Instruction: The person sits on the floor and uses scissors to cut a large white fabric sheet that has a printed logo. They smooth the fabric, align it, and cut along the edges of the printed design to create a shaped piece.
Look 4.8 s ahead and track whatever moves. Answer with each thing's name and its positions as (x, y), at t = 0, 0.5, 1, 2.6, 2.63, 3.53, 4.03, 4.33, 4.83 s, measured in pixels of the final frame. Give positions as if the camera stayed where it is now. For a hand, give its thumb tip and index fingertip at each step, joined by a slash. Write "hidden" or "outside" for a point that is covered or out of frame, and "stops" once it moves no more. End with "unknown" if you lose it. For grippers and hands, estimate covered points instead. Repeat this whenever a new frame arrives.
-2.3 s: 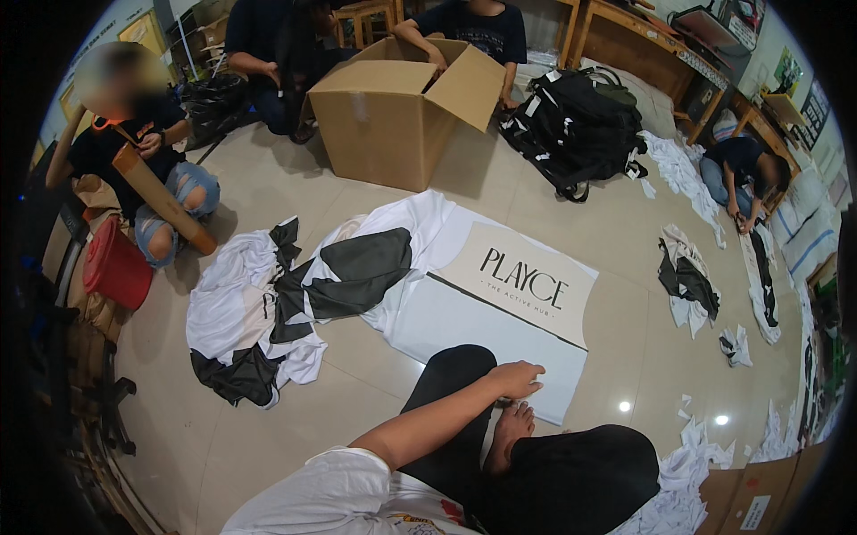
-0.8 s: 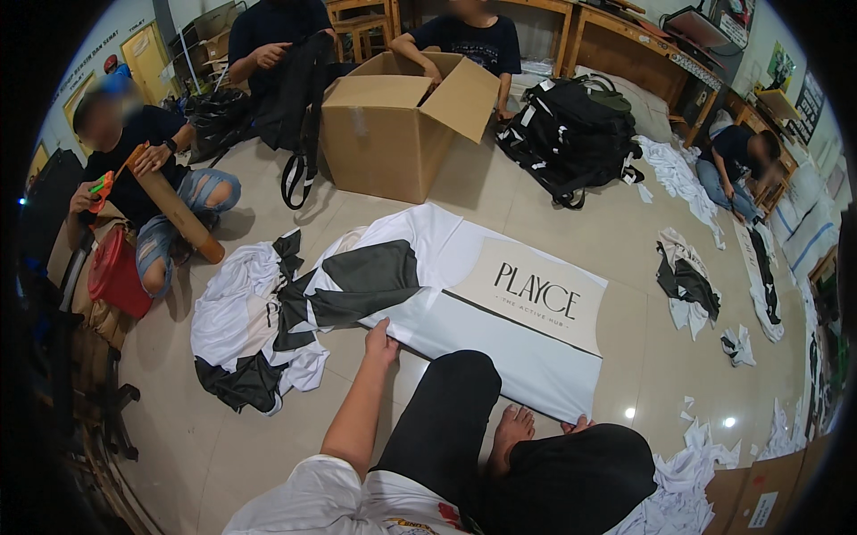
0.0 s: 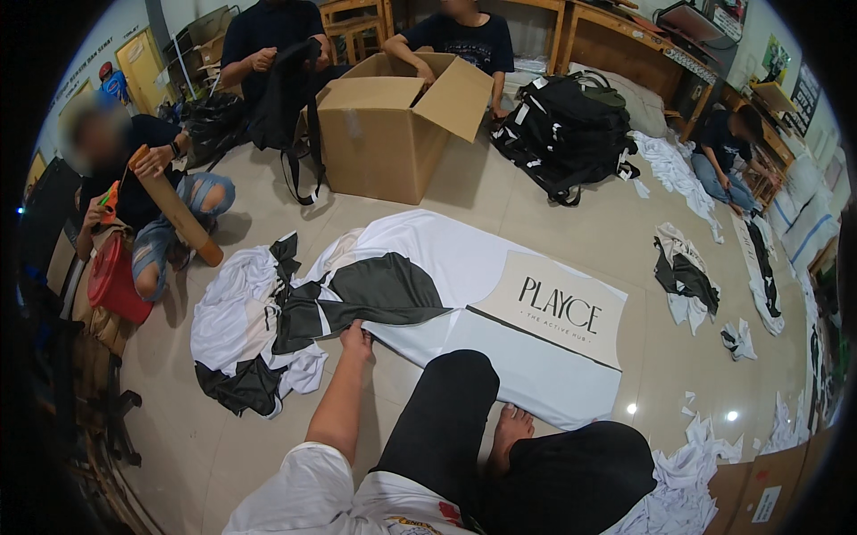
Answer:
large white fabric sheet with PLAYCE logo: (442, 294) (436, 273) (482, 285) (475, 306) (488, 301) (522, 305) stops
left hand: (360, 316)/(358, 317) (348, 278)/(351, 288) (351, 219)/(345, 233) (399, 348)/(392, 359) (405, 347)/(398, 357) (465, 319)/(465, 306) (469, 295)/(469, 280) (470, 252)/(466, 236) (472, 235)/(462, 213)
right hand: (507, 409)/(515, 408) (577, 399)/(578, 399) (657, 339)/(660, 335) (651, 413)/(657, 410) (660, 413)/(668, 409) (572, 346)/(575, 338) (566, 335)/(570, 325) (601, 297)/(608, 286) (620, 281)/(629, 273)

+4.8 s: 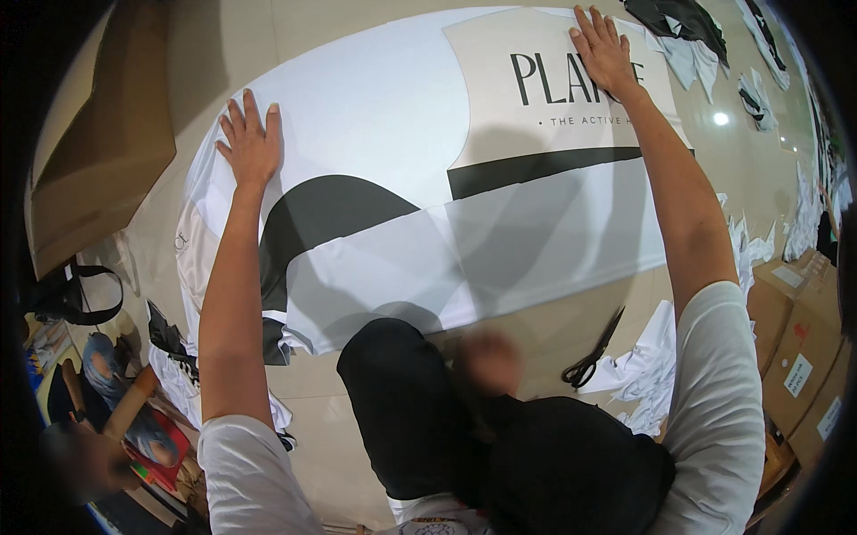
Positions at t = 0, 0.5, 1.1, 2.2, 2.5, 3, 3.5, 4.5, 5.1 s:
large white fabric sheet with PLAYCE logo: (418, 181) (418, 181) (421, 182) (432, 190) (436, 193) (441, 204) (447, 226) (396, 338) (396, 338)
left hand: (276, 108)/(244, 91) (305, 196)/(293, 187) (316, 232)/(306, 230) (323, 207)/(308, 207) (322, 206)/(306, 205) (321, 205)/(305, 201) (374, 232)/(347, 193) (368, 232)/(324, 192) (397, 339)/(370, 307)
right hand: (572, 32)/(583, 11) (556, 146)/(556, 133) (553, 176)/(554, 173) (583, 159)/(583, 140) (580, 156)/(582, 138) (579, 157)/(583, 138) (463, 272)/(478, 222) (459, 255)/(483, 208) (455, 242)/(479, 192)

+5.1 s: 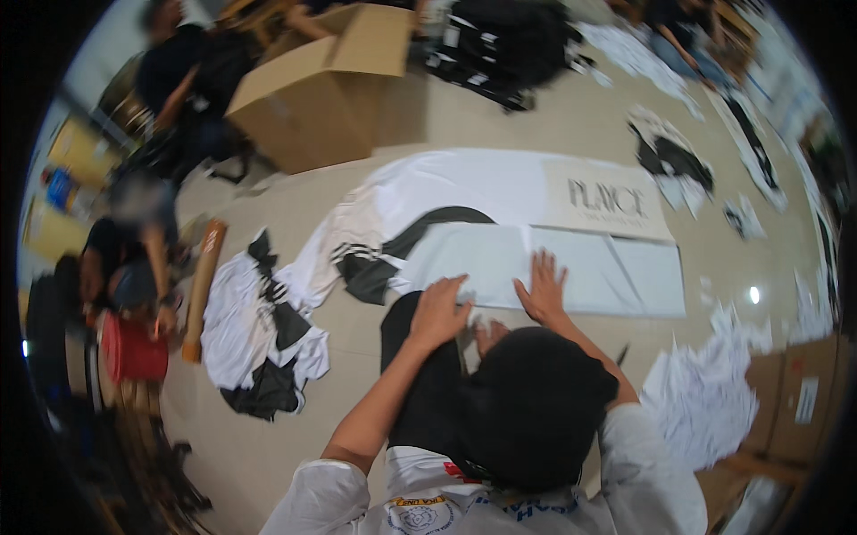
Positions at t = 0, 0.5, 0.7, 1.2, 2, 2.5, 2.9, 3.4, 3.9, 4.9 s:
black scissors: (621, 358) (621, 358) (621, 358) (621, 358) (605, 383) (608, 386) (613, 381) (538, 354) (528, 334) (527, 327)
left hand: (470, 302)/(462, 275) (498, 268)/(486, 237) unknown
right hand: (515, 281)/(536, 254) (521, 265)/(543, 240) (521, 263)/(543, 238) (535, 263)/(558, 241) (588, 409)/(604, 402) (594, 411)/(605, 411) (599, 399)/(602, 403) (530, 381)/(529, 400) (519, 362)/(517, 380) (515, 354)/(514, 372)

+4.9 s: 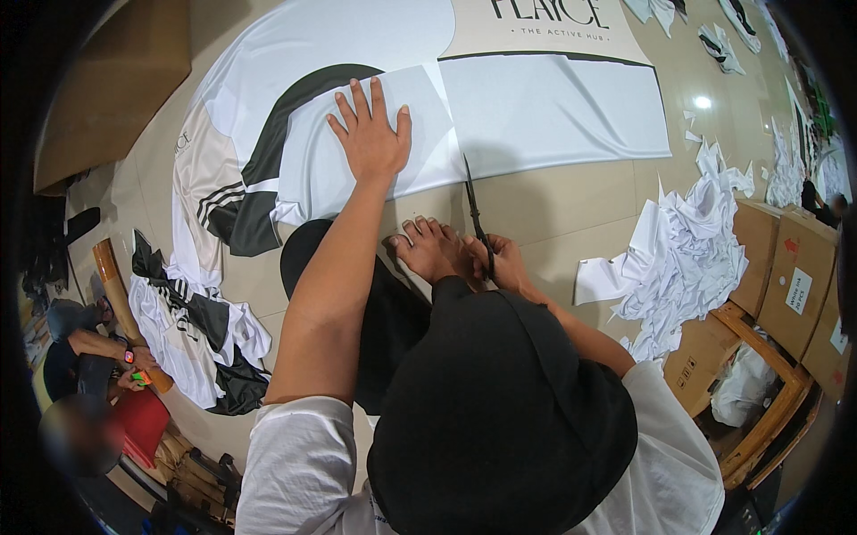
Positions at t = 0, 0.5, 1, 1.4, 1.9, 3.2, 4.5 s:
black scissors: (475, 215) (475, 218) (475, 210) (472, 202) (471, 204) (468, 186) (465, 168)
right hand: (467, 238)/(473, 258) (468, 243)/(475, 261) (470, 236)/(474, 254) (464, 226)/(470, 245) (463, 230)/(469, 247) (460, 217)/(467, 229) (454, 193)/(464, 207)

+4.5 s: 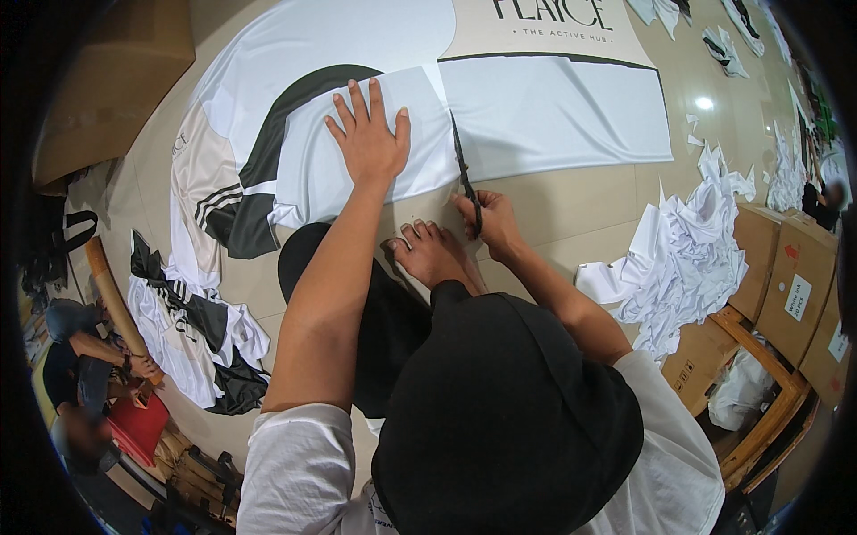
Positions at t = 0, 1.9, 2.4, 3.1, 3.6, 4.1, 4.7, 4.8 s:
black scissors: (465, 171) (461, 148) (460, 147) (457, 134) (457, 131) (454, 121) (454, 114) (454, 112)
right hand: (453, 196)/(464, 210) (452, 173)/(463, 190) (450, 173)/(463, 191) (447, 159)/(460, 177) (448, 154)/(460, 172) (444, 146)/(456, 162) (444, 139)/(456, 157) (443, 134)/(456, 152)

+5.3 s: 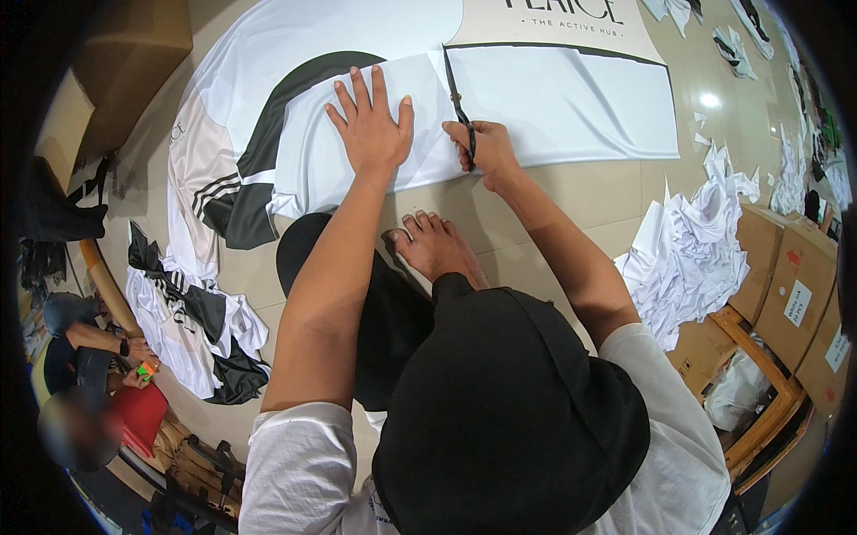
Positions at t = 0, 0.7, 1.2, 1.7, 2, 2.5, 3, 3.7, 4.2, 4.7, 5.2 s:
large white fabric sheet with PLAYCE logo: (420, 74) (420, 73) (415, 71) (448, 106) (442, 106) (459, 103) stops
black scissors: (457, 100) (493, 118) (575, 136) (622, 163) (513, 196) (488, 183) (489, 169) (492, 165) (492, 167) stops
right hand: (445, 126)/(458, 140) (483, 145)/(497, 163) (563, 160)/(598, 145) (600, 185)/(621, 184) (503, 219)/(499, 237) (477, 196)/(467, 221) (473, 178)/(465, 202) (474, 178)/(469, 202) (476, 180)/(477, 204) (479, 186)/(482, 204) (482, 188)/(486, 207)

